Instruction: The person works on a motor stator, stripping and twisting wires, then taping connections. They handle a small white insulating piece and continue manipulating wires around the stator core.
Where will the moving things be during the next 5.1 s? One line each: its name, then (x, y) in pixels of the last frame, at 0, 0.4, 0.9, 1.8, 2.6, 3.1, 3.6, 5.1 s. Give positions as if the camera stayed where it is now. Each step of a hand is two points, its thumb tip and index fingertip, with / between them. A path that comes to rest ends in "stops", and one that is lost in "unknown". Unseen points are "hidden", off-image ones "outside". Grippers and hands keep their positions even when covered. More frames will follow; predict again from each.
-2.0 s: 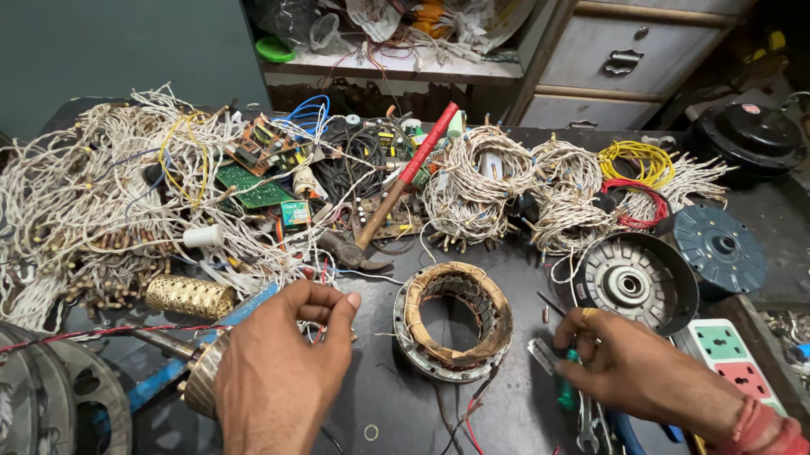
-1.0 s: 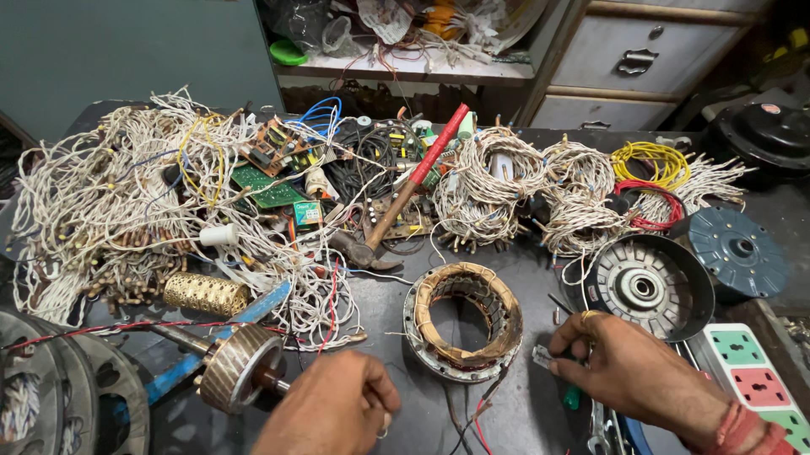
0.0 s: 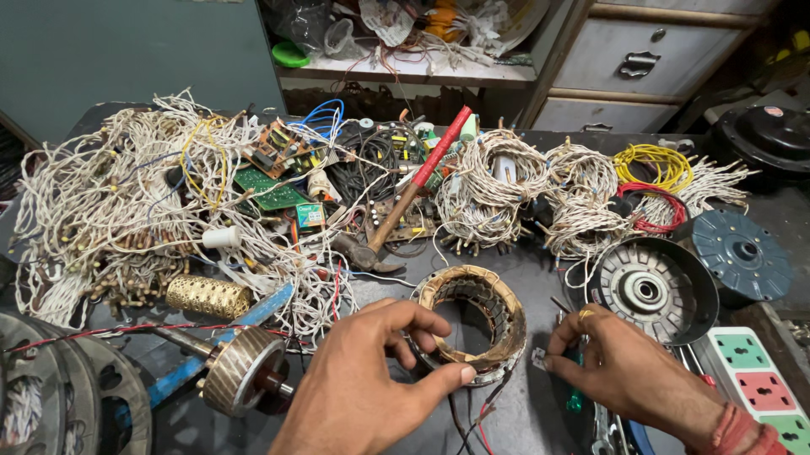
silver razor blade: (540, 359) (538, 359) (517, 357) (478, 354) (470, 349) (469, 347) (471, 339) (510, 338)
left hand: (465, 379)/(441, 332) (469, 369)/(449, 328) (462, 340)/(457, 335) (424, 293)/(435, 354) (435, 288)/(432, 360) (454, 316)/(415, 393) (450, 314)/(429, 383) (455, 323)/(439, 323)
right hand: (542, 368)/(555, 354) (541, 374)/(560, 369) (540, 356)/(546, 328) (490, 352)/(490, 350) (484, 340)/(482, 343) (483, 331)/(478, 338) (486, 327)/(477, 329) (514, 327)/(516, 334)

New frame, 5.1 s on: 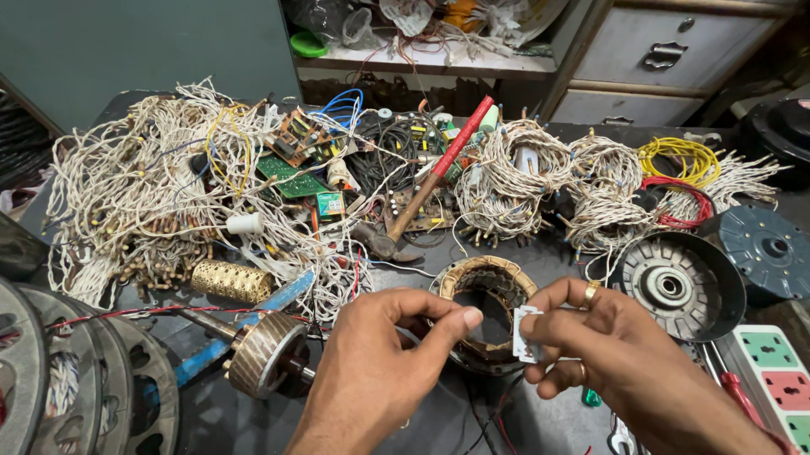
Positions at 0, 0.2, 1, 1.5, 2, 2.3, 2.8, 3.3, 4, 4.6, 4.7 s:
silver razor blade: (526, 334) (504, 350) (478, 340) (484, 330) (485, 345) (478, 345) (470, 344) (487, 326) (492, 326) (476, 347) (477, 347)
left hand: (476, 315)/(458, 316) (462, 307)/(454, 308) (455, 292)/(431, 370) (456, 293)/(444, 351) (421, 276)/(438, 345) (429, 278)/(449, 344) (431, 301)/(435, 389) (418, 304)/(455, 330) (433, 350)/(440, 350) (406, 293)/(456, 356) (395, 293)/(456, 357)
right hand: (531, 322)/(533, 330) (510, 338)/(507, 333) (496, 329)/(492, 336) (500, 316)/(494, 318) (489, 335)/(490, 335) (479, 333)/(479, 329) (477, 329)/(473, 327) (507, 328)/(498, 320) (514, 331)/(523, 307) (489, 355)/(481, 341) (490, 356)/(485, 346)

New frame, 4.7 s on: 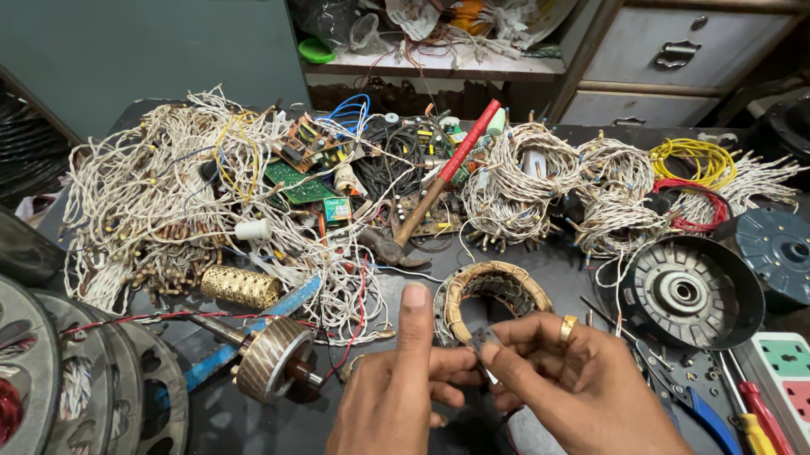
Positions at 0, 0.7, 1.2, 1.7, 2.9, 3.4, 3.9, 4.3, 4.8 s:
silver razor blade: (486, 350) (483, 357) (480, 356) (484, 354) (473, 367) (473, 368) (471, 370) (513, 336) (476, 355)
left hand: (402, 295)/(465, 360) (390, 301)/(461, 364) (361, 299)/(444, 360) (379, 296)/(450, 358) (384, 300)/(443, 368) (405, 304)/(440, 377) (414, 303)/(448, 367) (386, 298)/(446, 366) (393, 300)/(442, 368)
right hand: (500, 359)/(495, 348) (498, 354)/(491, 350) (499, 358)/(492, 348) (491, 352)/(491, 343) (484, 369)/(487, 358) (484, 366)/(484, 357) (481, 368)/(482, 358) (528, 334)/(527, 327) (489, 360)/(492, 348)

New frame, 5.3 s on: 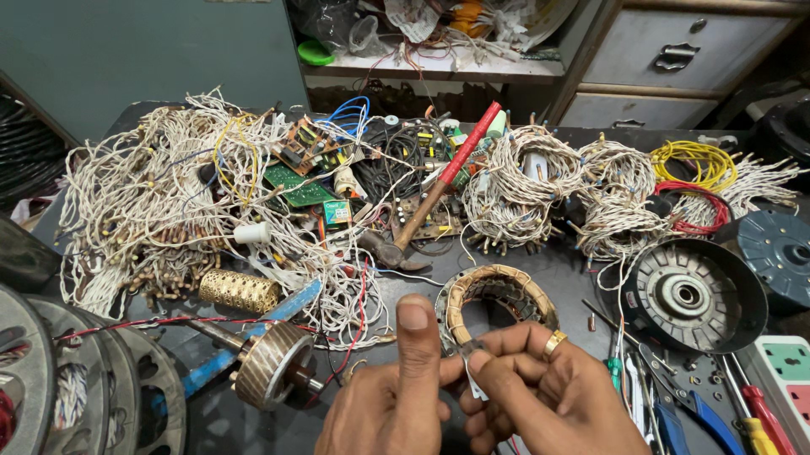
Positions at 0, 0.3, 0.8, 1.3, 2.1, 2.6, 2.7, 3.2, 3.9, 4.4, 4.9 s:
silver razor blade: (473, 369) (507, 339) (473, 364) (472, 368) (510, 318) (490, 337) (490, 336) (484, 346) hidden hidden (526, 292)
left hand: (405, 310)/(450, 378) (382, 309)/(431, 372) (405, 307)/(451, 366) (420, 312)/(448, 369) (462, 368)/(449, 352) (472, 345)/(467, 333) (474, 334)/(465, 323) (462, 316)/(465, 338) (437, 266)/(480, 324) (429, 264)/(484, 312) (480, 330)/(459, 310)
right hand: (483, 367)/(483, 358) (518, 339)/(519, 328) (487, 364)/(489, 351) (485, 365)/(482, 361) (523, 321)/(519, 316) (507, 348)/(503, 323) (508, 346)/(505, 324) (499, 353)/(485, 336) (501, 343)/(495, 317) (497, 339)/(495, 307) (531, 313)/(531, 282)

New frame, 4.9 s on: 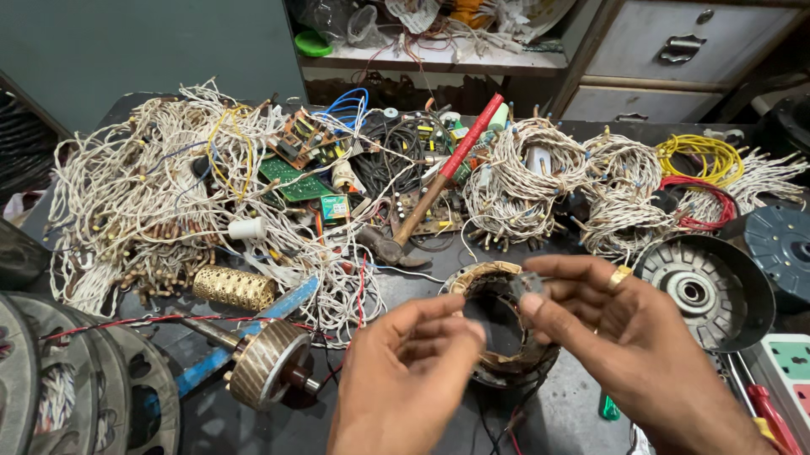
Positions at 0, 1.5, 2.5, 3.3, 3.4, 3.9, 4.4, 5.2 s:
silver razor blade: (528, 289) (505, 337) (503, 347) (518, 320) (505, 332) (496, 342) stops
left hand: (480, 329)/(459, 307) (499, 369)/(500, 348) (503, 367)/(476, 343) (502, 394)/(459, 363) (506, 393)/(465, 362) (494, 367)/(478, 348) stops
right hand: (533, 311)/(533, 279) (517, 338)/(498, 326) (517, 350)/(500, 344) (536, 327)/(526, 318) (514, 334)/(505, 325) (507, 350)/(500, 343) (503, 349)/(503, 353) (515, 347)/(521, 354)

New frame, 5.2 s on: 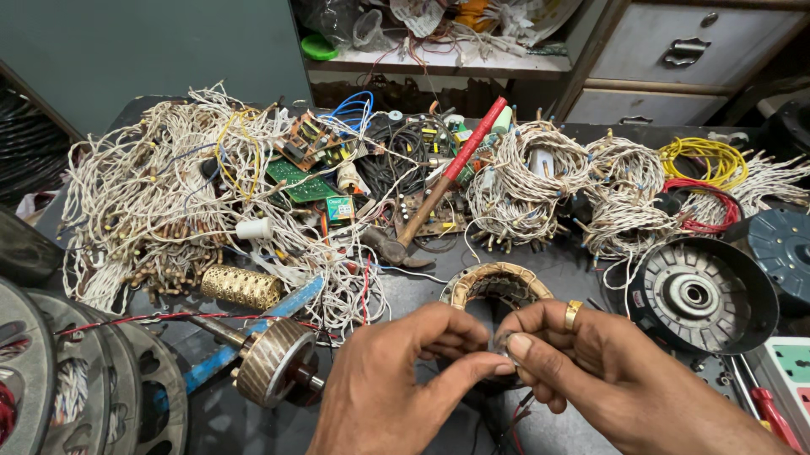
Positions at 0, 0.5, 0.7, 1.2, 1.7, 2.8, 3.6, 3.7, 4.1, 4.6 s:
silver razor blade: (504, 345) (509, 346) (509, 344) (518, 337) (536, 296) (504, 336) (506, 351) (507, 353) (528, 335) (506, 343)
left hand: (498, 364)/(479, 341) (502, 367)/(479, 348) (503, 368)/(480, 349) (506, 360)/(488, 348) (509, 393)/(488, 340) (499, 380)/(468, 370) (500, 374)/(468, 363) (499, 376)/(467, 366) (511, 374)/(466, 361) (501, 380)/(466, 370)
right hand: (518, 346)/(524, 353) (516, 347)/(510, 344) (524, 345)/(523, 349) (531, 337)/(526, 343) (554, 297)/(546, 294) (517, 342)/(509, 334) (514, 352)/(511, 346) (517, 350)/(516, 347) (548, 333)/(538, 329) (515, 345)/(508, 344)

